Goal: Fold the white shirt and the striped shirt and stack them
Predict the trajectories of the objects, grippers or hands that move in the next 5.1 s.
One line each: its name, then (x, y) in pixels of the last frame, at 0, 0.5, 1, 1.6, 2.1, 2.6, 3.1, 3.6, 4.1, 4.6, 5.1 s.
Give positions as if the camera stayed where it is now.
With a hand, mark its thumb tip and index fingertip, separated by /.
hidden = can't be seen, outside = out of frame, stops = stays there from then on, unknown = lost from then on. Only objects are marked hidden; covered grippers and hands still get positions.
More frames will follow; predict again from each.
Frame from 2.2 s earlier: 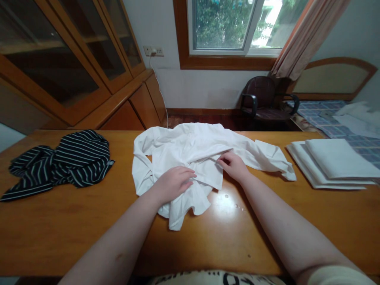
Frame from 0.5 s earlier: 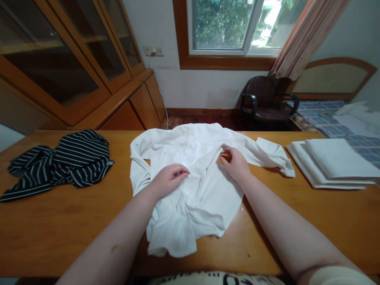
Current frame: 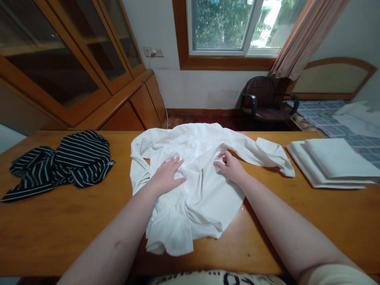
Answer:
white button-up shirt: (192, 170) (191, 170) (192, 170) (194, 168) (200, 162) (201, 161) (199, 161) stops
left hand: (185, 179)/(183, 161) (183, 175)/(179, 158) (165, 164)/(162, 165) (160, 165)/(159, 156) (165, 162)/(170, 158) (167, 162)/(166, 155) (167, 168)/(169, 158) (157, 155)/(154, 149) (150, 153)/(163, 155) (155, 168)/(152, 149) (150, 167)/(147, 160)
right hand: (215, 162)/(218, 157) (216, 164)/(216, 154) (215, 167)/(217, 155) (218, 165)/(221, 153) (225, 158)/(232, 148) (227, 157)/(234, 147) (224, 160)/(229, 147) (221, 164)/(223, 151) stops

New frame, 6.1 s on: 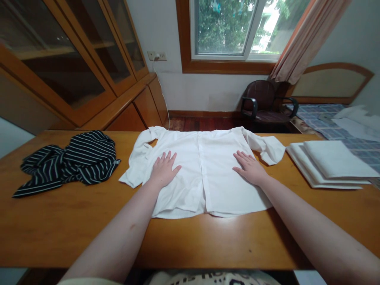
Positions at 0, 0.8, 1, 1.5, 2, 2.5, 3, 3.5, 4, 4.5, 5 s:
white button-up shirt: (201, 162) (202, 163) (200, 162) (201, 164) (201, 164) (201, 164) (201, 164) (202, 165) (204, 165) (203, 170) (203, 178)
left hand: (180, 166)/(175, 154) (180, 166)/(175, 154) (179, 167)/(175, 154) (178, 166)/(176, 156) (175, 223)/(184, 190) (181, 222)/(189, 203) (195, 229)/(210, 211) (193, 203)/(202, 205) (212, 170)/(210, 156) (213, 174)/(210, 159) (208, 169)/(207, 160)
right hand: (234, 167)/(234, 155) (205, 219)/(203, 205) (207, 211)/(209, 212) (198, 209)/(194, 202) (207, 206)/(207, 207) (208, 208)/(206, 207) (213, 202)/(208, 201) (212, 221)/(212, 214) (208, 213)/(212, 213) (212, 155)/(211, 149) (216, 159)/(220, 147)

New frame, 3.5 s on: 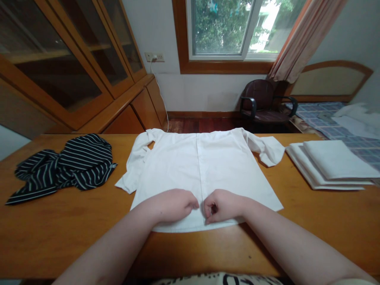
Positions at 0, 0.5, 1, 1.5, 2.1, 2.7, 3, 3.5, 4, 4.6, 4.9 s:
white button-up shirt: (199, 168) (202, 168) (202, 174) (201, 181) (202, 185) (203, 189) (204, 191) (205, 195) (205, 199) stops
left hand: (191, 208)/(200, 211) (210, 173)/(209, 158) (211, 177)/(209, 161) (206, 172)/(205, 163) unknown
right hand: (210, 227)/(210, 220) (207, 219)/(210, 219) (210, 158)/(209, 152) (214, 161)/(219, 149) unknown

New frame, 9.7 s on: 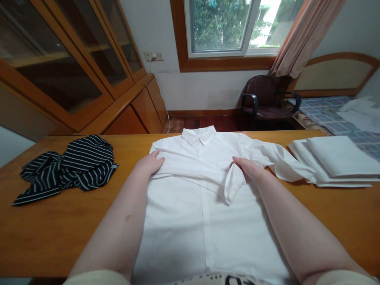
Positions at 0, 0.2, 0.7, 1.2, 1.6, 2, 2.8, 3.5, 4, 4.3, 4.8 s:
left hand: (163, 157)/(159, 153) (162, 149)/(161, 146) (156, 144)/(157, 140) (153, 143)/(157, 141) (154, 143)/(156, 141) (153, 141)/(157, 138) (158, 142)/(156, 138) (157, 144)/(158, 136) (155, 142)/(157, 139) (154, 146)/(160, 139) (152, 142)/(158, 141)
right hand: (231, 157)/(232, 168) (231, 159)/(235, 168) (224, 165)/(223, 161) (222, 168)/(221, 164) (222, 173)/(219, 168) (227, 173)/(226, 169) (230, 175)/(230, 173) (230, 175)/(229, 174) (231, 175)/(230, 175) (232, 176)/(231, 174) (234, 176)/(232, 174)

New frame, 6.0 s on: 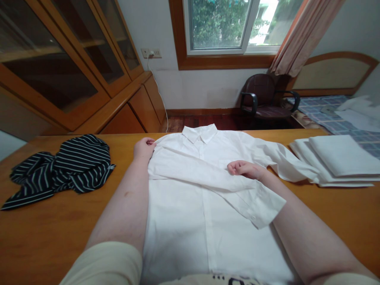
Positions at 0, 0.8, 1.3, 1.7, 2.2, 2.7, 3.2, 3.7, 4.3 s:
left hand: (155, 144)/(155, 142) (148, 141)/(149, 137) (156, 146)/(156, 142) (156, 148)/(154, 138) (156, 148)/(155, 139) (153, 153)/(150, 158) (147, 179)/(145, 170) (142, 180)/(149, 175) (146, 165)/(146, 164)
right hand: (236, 177)/(234, 175) (238, 175)/(236, 173) (236, 170)/(235, 168) (232, 160)/(232, 158) (239, 173)/(235, 167) (238, 170)/(235, 166) (237, 174)/(236, 170) stops

